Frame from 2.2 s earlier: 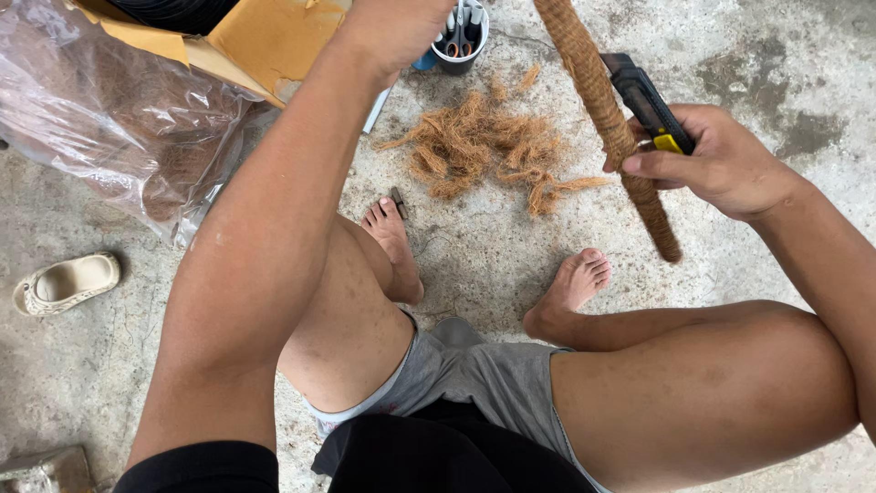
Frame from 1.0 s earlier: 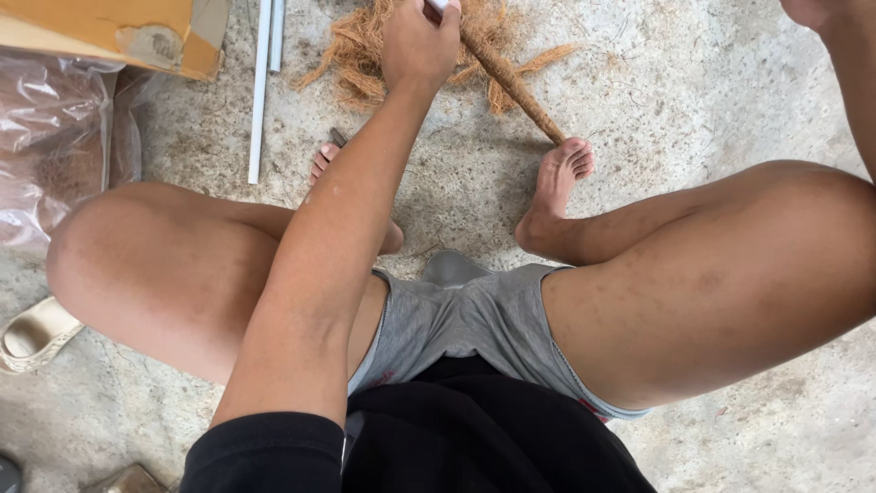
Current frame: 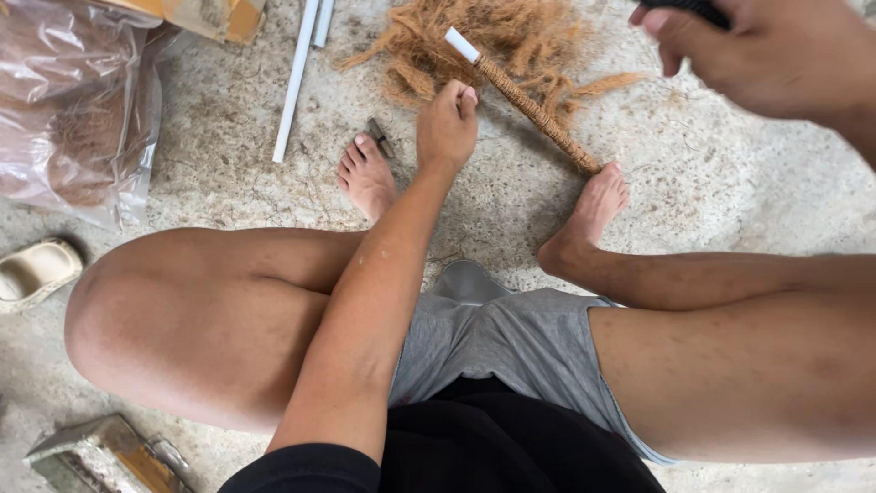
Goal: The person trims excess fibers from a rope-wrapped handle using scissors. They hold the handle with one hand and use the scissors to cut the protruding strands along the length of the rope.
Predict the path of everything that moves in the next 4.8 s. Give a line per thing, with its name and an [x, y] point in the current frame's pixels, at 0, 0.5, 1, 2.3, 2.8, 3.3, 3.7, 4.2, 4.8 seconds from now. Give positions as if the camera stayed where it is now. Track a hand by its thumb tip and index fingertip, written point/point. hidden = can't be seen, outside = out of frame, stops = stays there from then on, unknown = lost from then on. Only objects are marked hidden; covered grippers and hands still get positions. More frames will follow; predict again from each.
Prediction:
coir rope-wrapped white pipe: [526, 104] [521, 81] [530, 96] [521, 90] [539, 83] outside outside outside outside
black and yellow utility knife: [691, 8] [500, 75] [499, 96] [548, 96] [575, 109] [587, 162] [525, 196] [496, 143] [490, 153]
left hand: [470, 91]/[468, 99] [461, 94]/[460, 99] [462, 92]/[461, 101] [450, 142]/[446, 138] outside/[465, 32] outside outside outside outside
right hand: [649, 29]/[649, 47] [503, 87]/[519, 101] [496, 107]/[508, 115] [542, 118]/[554, 108] [559, 118]/[567, 102] [582, 170]/[591, 170] [524, 204]/[531, 196] [500, 153]/[492, 143] [500, 141]/[508, 119]

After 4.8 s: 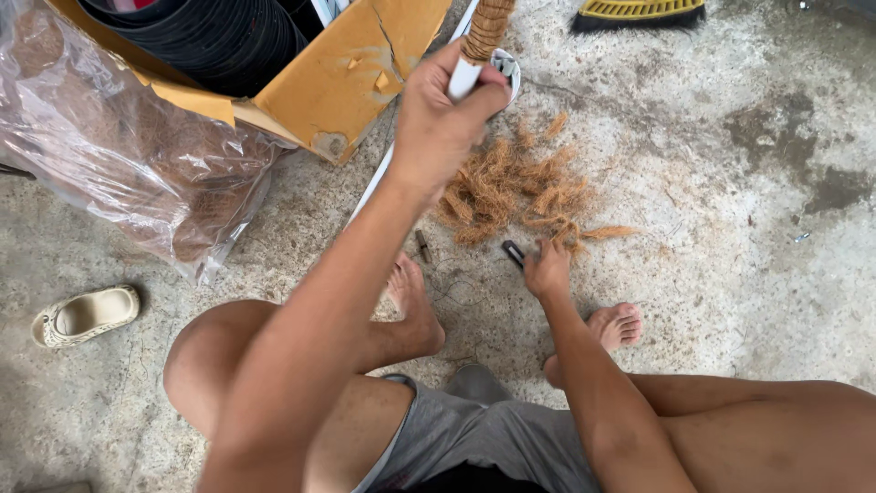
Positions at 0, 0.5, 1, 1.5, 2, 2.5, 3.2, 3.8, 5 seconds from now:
coir rope-wrapped white pipe: [491, 16] outside outside outside outside outside outside outside outside
black and yellow utility knife: [517, 257] [533, 269] stops
black-handled scissors: [490, 88] [490, 88] [502, 81] [587, 47] outside [830, 24] [810, 38] [800, 29] [859, 1]
left hand: [507, 94]/[501, 87] [392, 77]/[396, 73] [414, 20]/[433, 20] outside/[533, 0] outside [760, 8]/[752, 26] [741, 5]/[747, 22] [741, 19]/[733, 16] [718, 41]/outside
right hand: [529, 251]/[540, 235] [492, 110]/[499, 87] [500, 94]/[513, 81] outside outside [796, 96]/[863, 11] [788, 105]/[839, 18] [760, 105]/[817, 10] [815, 94]/outside

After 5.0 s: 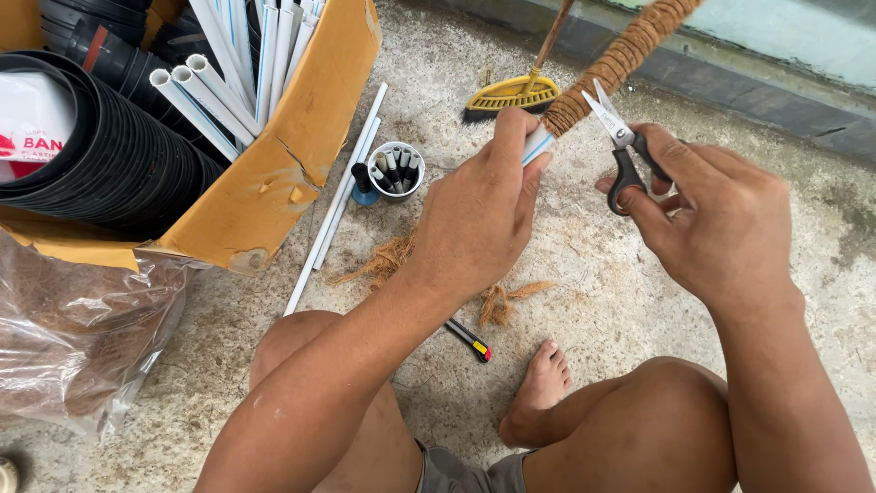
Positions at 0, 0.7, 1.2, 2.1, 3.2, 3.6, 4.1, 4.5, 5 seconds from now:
coir rope-wrapped white pipe: [638, 41] [686, 74] [662, 84] [593, 81] [580, 83] [583, 83] [573, 85] [579, 88] [613, 103]
black-handled scissors: [623, 138] [735, 76] [701, 90] [590, 164] [601, 165] [589, 166] [584, 172] [582, 161] [582, 169]
left hand: [543, 166]/[529, 135] [558, 178]/[541, 154] [560, 178]/[569, 201] [531, 168]/[516, 170] [530, 165]/[516, 166] [529, 163]/[523, 177] [521, 164]/[510, 174] [526, 169]/[510, 163] [527, 184]/[514, 152]
right hand: [620, 194]/[639, 130] [686, 109]/[678, 98] [643, 121]/[643, 92] [573, 211]/[598, 146] [574, 213]/[602, 156] [563, 210]/[594, 147] [572, 205]/[595, 160] [584, 201]/[594, 154] [578, 219]/[602, 163]

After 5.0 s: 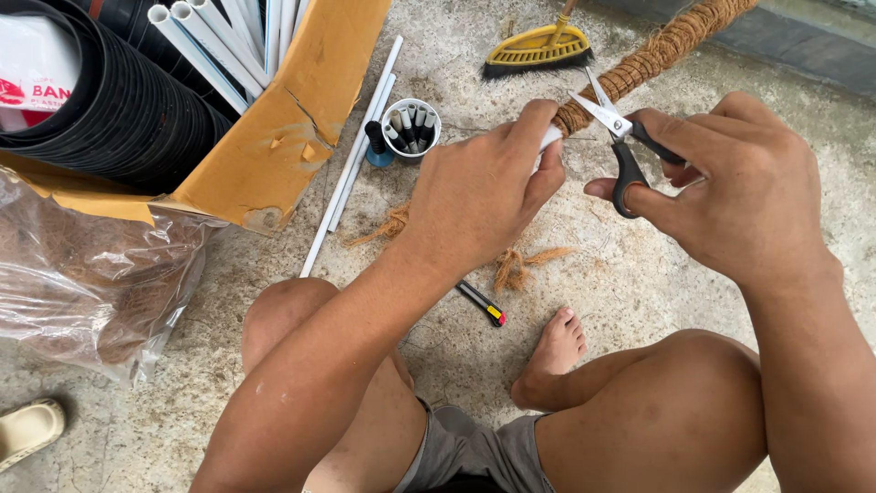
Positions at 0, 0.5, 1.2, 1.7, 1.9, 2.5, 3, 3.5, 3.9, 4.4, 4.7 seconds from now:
coir rope-wrapped white pipe: [662, 49] [655, 41] [628, 37] [627, 36] [616, 35] [619, 37] [626, 45] [613, 54] [600, 56] [609, 59] [612, 57]
black-handled scissors: [621, 130] [629, 131] [619, 133] [610, 138] [616, 131] [607, 134] [593, 141] [583, 149] [579, 146] [591, 138] [588, 142]
left hand: [557, 149]/[543, 112] [552, 142]/[540, 93] [549, 134]/[535, 144] [544, 136]/[525, 133] [545, 131]/[530, 136] [533, 133]/[539, 146] [544, 141]/[525, 159] [543, 145]/[521, 147] [536, 142]/[513, 154] [542, 137]/[528, 152] [544, 139]/[527, 140]
right hand: [613, 187]/[645, 124] [621, 182]/[659, 126] [612, 179]/[639, 129] [603, 183]/[626, 137] [596, 183]/[633, 127] [586, 194]/[613, 140] [575, 201]/[615, 135] [563, 215]/[605, 138] [580, 209]/[609, 145] [582, 195]/[617, 135] [570, 205]/[611, 136]

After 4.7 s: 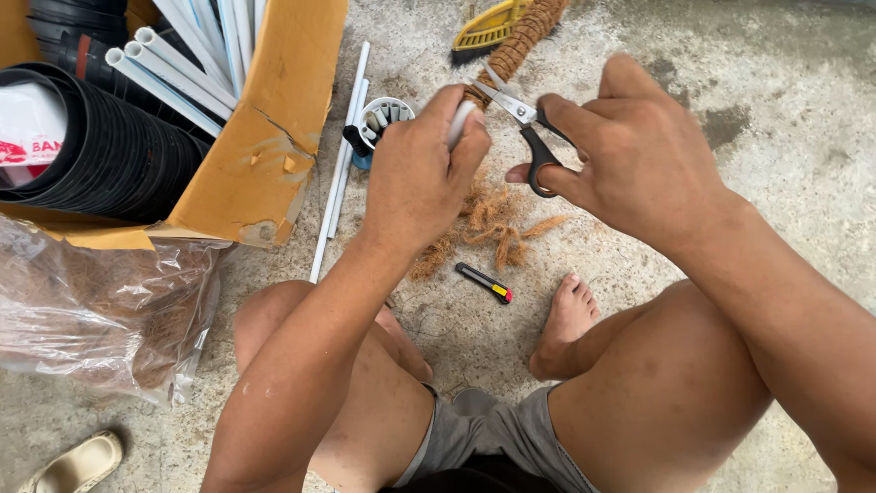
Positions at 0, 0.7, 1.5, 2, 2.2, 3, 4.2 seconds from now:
coir rope-wrapped white pipe: [531, 27] [539, 42] hidden hidden [596, 2] [576, 85] [98, 229]
black-handled scissors: [527, 115] [531, 121] [576, 155] [727, 260] [795, 286] [695, 112] [239, 223]
left hand: [481, 118]/[468, 121] [487, 128]/[468, 124] [539, 165]/[525, 137] [500, 172]/[491, 159] [464, 157]/[478, 162] [466, 254]/[502, 253] [156, 329]/[206, 300]
right hand: [520, 180]/[548, 105] [536, 191]/[559, 121] [548, 211]/[577, 186] [673, 280]/[682, 268] [717, 312]/[726, 285] [648, 150]/[645, 104] [288, 244]/[240, 202]

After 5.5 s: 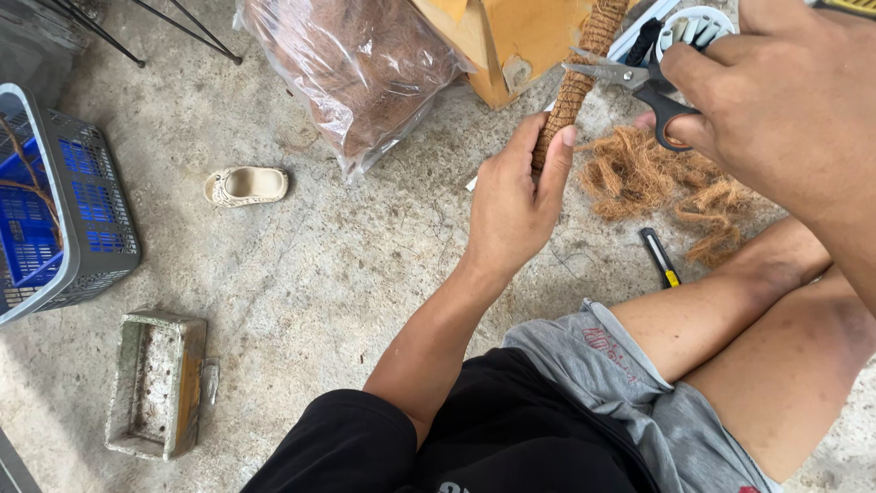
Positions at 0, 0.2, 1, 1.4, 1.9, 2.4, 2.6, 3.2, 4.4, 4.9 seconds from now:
coir rope-wrapped white pipe: [594, 44] [596, 39] [620, 22] [623, 25] [633, 26] [652, 25] [665, 22] [747, 18] outside outside
black-handled scissors: [639, 79] [632, 80] [658, 69] [662, 81] [675, 87] [675, 97] [716, 84] [758, 90] outside outside
left hand: [572, 135]/[558, 133] [572, 136]/[558, 129] [573, 124]/[597, 139] [579, 126]/[594, 141] [588, 127]/[605, 136] [604, 133]/[596, 131] [613, 126]/[618, 127] [652, 136]/[653, 128] outside/[872, 230] [815, 192]/[808, 164]
right hand: [673, 136]/[685, 69] [668, 139]/[684, 72] [687, 131]/[700, 54] [693, 135]/[723, 92] [707, 125]/[724, 62] [704, 142]/[729, 98] [721, 130]/[761, 80] [767, 142]/[816, 78] outside outside

